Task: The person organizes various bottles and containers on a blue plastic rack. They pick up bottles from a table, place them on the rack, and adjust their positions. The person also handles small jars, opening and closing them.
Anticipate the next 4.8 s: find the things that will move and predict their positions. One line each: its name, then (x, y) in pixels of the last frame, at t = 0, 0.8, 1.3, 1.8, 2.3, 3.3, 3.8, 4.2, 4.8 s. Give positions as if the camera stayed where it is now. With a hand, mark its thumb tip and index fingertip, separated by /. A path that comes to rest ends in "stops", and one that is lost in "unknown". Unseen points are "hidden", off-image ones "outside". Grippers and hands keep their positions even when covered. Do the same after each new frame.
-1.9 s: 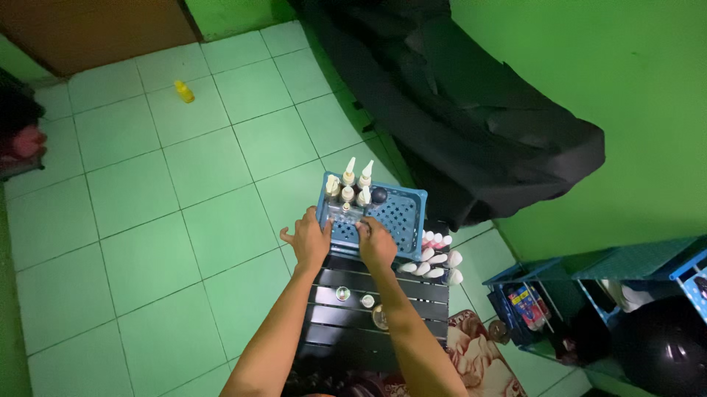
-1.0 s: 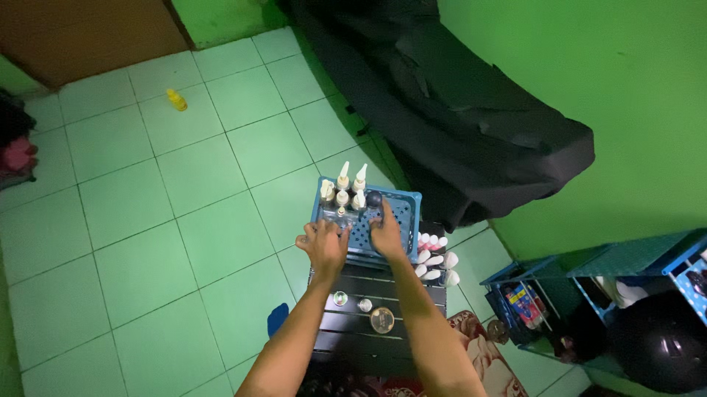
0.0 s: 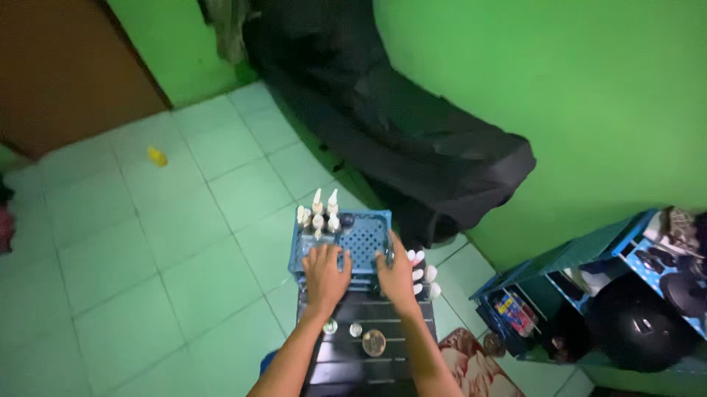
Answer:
left hand: (348, 254)/(340, 251) (396, 280)/(390, 259) (411, 291)/(406, 267) (400, 288)/(395, 265) (408, 302)/(406, 278) (386, 343)/(389, 325) (388, 337)/(388, 316) (394, 335)/(393, 312) (425, 327)/(428, 306)
right hand: (378, 254)/(390, 230) (471, 298)/(488, 281) (457, 291)/(469, 277) (444, 289)/(453, 272) (429, 294)/(441, 279) (406, 342)/(417, 332) (405, 344)/(416, 332) (408, 324)/(420, 316) (452, 294)/(465, 285)

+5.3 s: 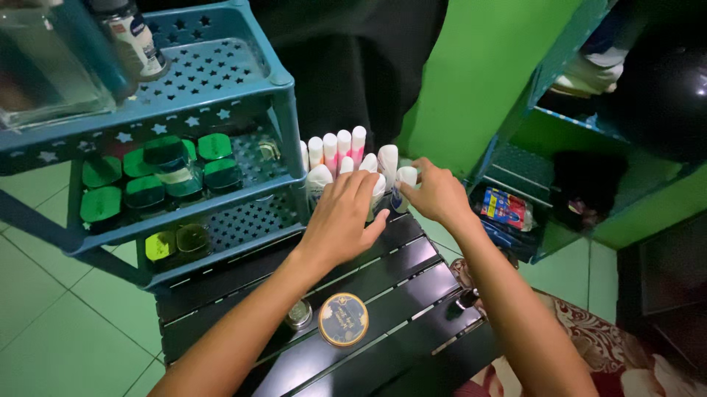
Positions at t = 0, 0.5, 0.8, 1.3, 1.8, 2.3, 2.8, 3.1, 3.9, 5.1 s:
white Marina lotion bottle with blue label: (404, 187) (407, 177) (406, 179) (395, 165) outside (177, 3) (180, 25) (170, 23) (141, 22) (141, 22)
dark roll-on deodorant: (133, 37) (133, 37) (133, 37) (133, 37) (133, 37) (133, 37) (133, 37) (133, 37) (133, 37) (145, 51)
left hand: (385, 215)/(376, 176) (388, 200)/(380, 175) (398, 187)/(389, 162) (387, 184)/(382, 163) (260, 120)/(222, 52) outside (75, 71)/(61, 33) (78, 74)/(67, 40) (28, 64)/(18, 29) (139, 114)/(129, 141)
right hand: (397, 187)/(414, 169) (417, 172)/(421, 165) (417, 171)/(413, 161) (390, 172)/(383, 159) outside (168, 34)/outside (176, 56)/(190, 5) (162, 54)/(178, 8) (143, 33)/outside (141, 47)/outside

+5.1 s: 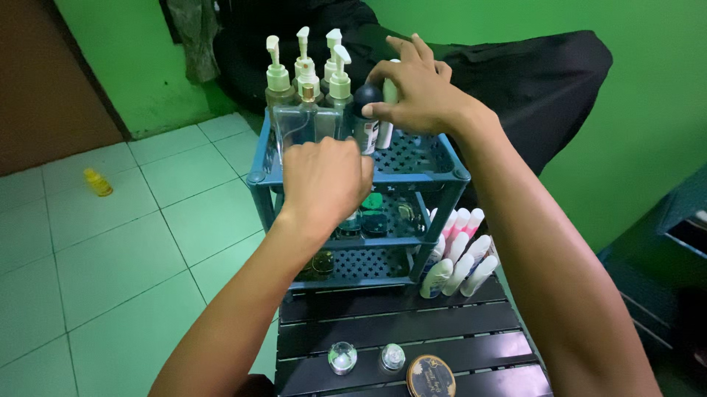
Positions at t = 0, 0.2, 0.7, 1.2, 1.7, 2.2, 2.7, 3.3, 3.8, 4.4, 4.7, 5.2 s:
left hand: (360, 160)/(343, 175) (362, 157)/(341, 173) (365, 159)/(343, 172) (360, 159)/(343, 171) (361, 159)/(343, 173) (362, 158)/(343, 170) (369, 156)/(352, 165) (372, 157)/(355, 166) (374, 156)/(363, 161) (377, 159)/(364, 164) (377, 156)/(366, 162) (471, 257)/(471, 251)
right hand: (369, 116)/(371, 84) (370, 119)/(370, 87) (369, 122)/(366, 89) (366, 127)/(363, 81) (364, 122)/(361, 76) (374, 124)/(396, 35) (373, 128)/(392, 88) (380, 129)/(401, 85) (381, 81)/(388, 76) (393, 67)/(389, 89) (400, 70)/(401, 72) (513, 224)/(528, 205)

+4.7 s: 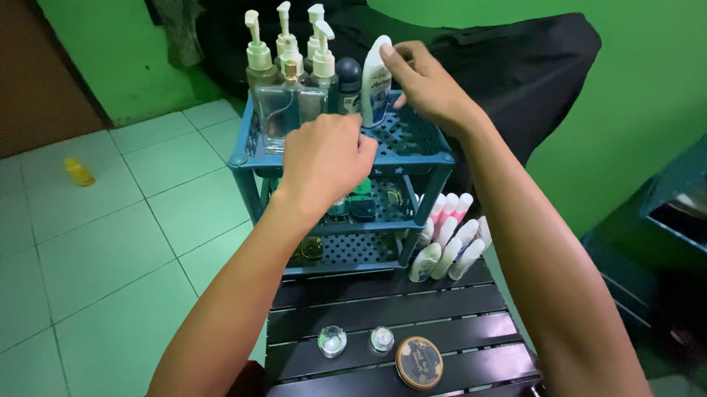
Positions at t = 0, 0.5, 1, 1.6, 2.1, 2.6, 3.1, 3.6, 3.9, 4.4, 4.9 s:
white Marina lotion bottle with teal and orange label: (484, 230) (484, 230) (484, 230) (484, 230) (491, 224) (514, 230) (512, 235) (450, 211) (390, 217) (322, 246) (234, 302)
left hand: (363, 137)/(352, 143) (459, 237)/(459, 231) (490, 261)/(490, 237) (490, 250)/(486, 223) (488, 241)/(487, 218) (496, 238)/(493, 214) (505, 254)/(499, 242) (445, 243)/(438, 202) (402, 270)/(387, 220) (335, 307)/(320, 244) (211, 322)/(232, 292)
right hand: (385, 47)/(388, 50) (500, 204)/(515, 184) (498, 259)/(517, 246) (501, 248)/(513, 237) (488, 229)/(496, 211) (521, 230)/(532, 219) (546, 213)/(548, 191) (425, 239)/(439, 207) (392, 239)/(391, 224) (345, 258)/(335, 250) (253, 313)/(250, 286)

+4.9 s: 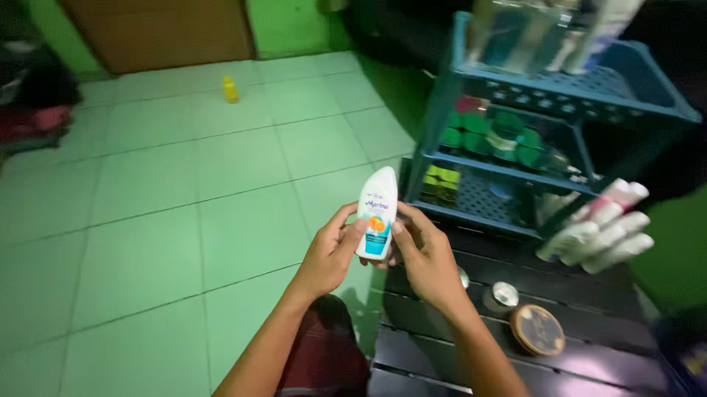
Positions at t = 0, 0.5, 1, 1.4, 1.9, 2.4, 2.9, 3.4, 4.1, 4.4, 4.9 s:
white Marina lotion bottle with teal and orange label: (377, 214) (297, 224) (346, 216) (418, 228) (693, 139) (700, 13) (602, 34) (593, 34) (621, 23) stops
left hand: (364, 221)/(375, 205) (274, 221)/(305, 217) (327, 224)/(340, 201) (400, 230)/(409, 228) (641, 179)/(628, 152) outside (579, 16)/(580, 13) (576, 12)/outside (665, 36)/outside (635, 214)/(641, 194) (586, 259)/(590, 230)
right hand: (393, 227)/(389, 206) (319, 251)/(325, 200) (363, 246)/(365, 210) (423, 249)/(423, 222) (588, 186)/(642, 138) (618, 59)/(666, 26) (559, 72)/(596, 45) (554, 72)/(589, 42) (616, 66)/(656, 32) (647, 183)/(670, 166) (613, 243)/(628, 222)

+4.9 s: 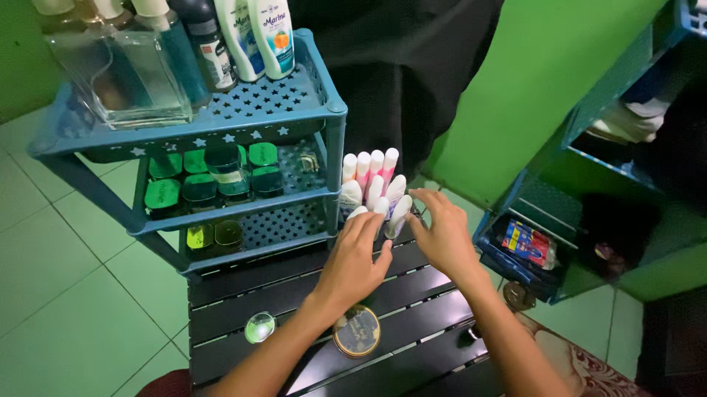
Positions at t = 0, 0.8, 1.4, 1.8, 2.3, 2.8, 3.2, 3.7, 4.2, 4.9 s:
white Marina lotion bottle with blue label: (357, 216) (362, 221) (366, 224) (347, 223) outside (224, 29) (220, 32) (224, 39) (208, 45) (208, 45)
left hand: (388, 244)/(381, 215) (378, 241)/(364, 202) (372, 230)/(367, 205) (346, 203)/(338, 173) outside (192, 57)/(199, 37) (206, 80)/(216, 65) (208, 87)/(215, 72) (269, 140)/(238, 80) (388, 234)/(382, 202)
right hand: (408, 216)/(412, 191) (402, 226)/(406, 191) (393, 234)/(399, 201) (353, 233)/(356, 192) (214, 47)/outside (226, 61)/(261, 33) (234, 77)/(269, 57) (260, 83)/(277, 71) (349, 96)/(354, 65) (413, 226)/(419, 201)

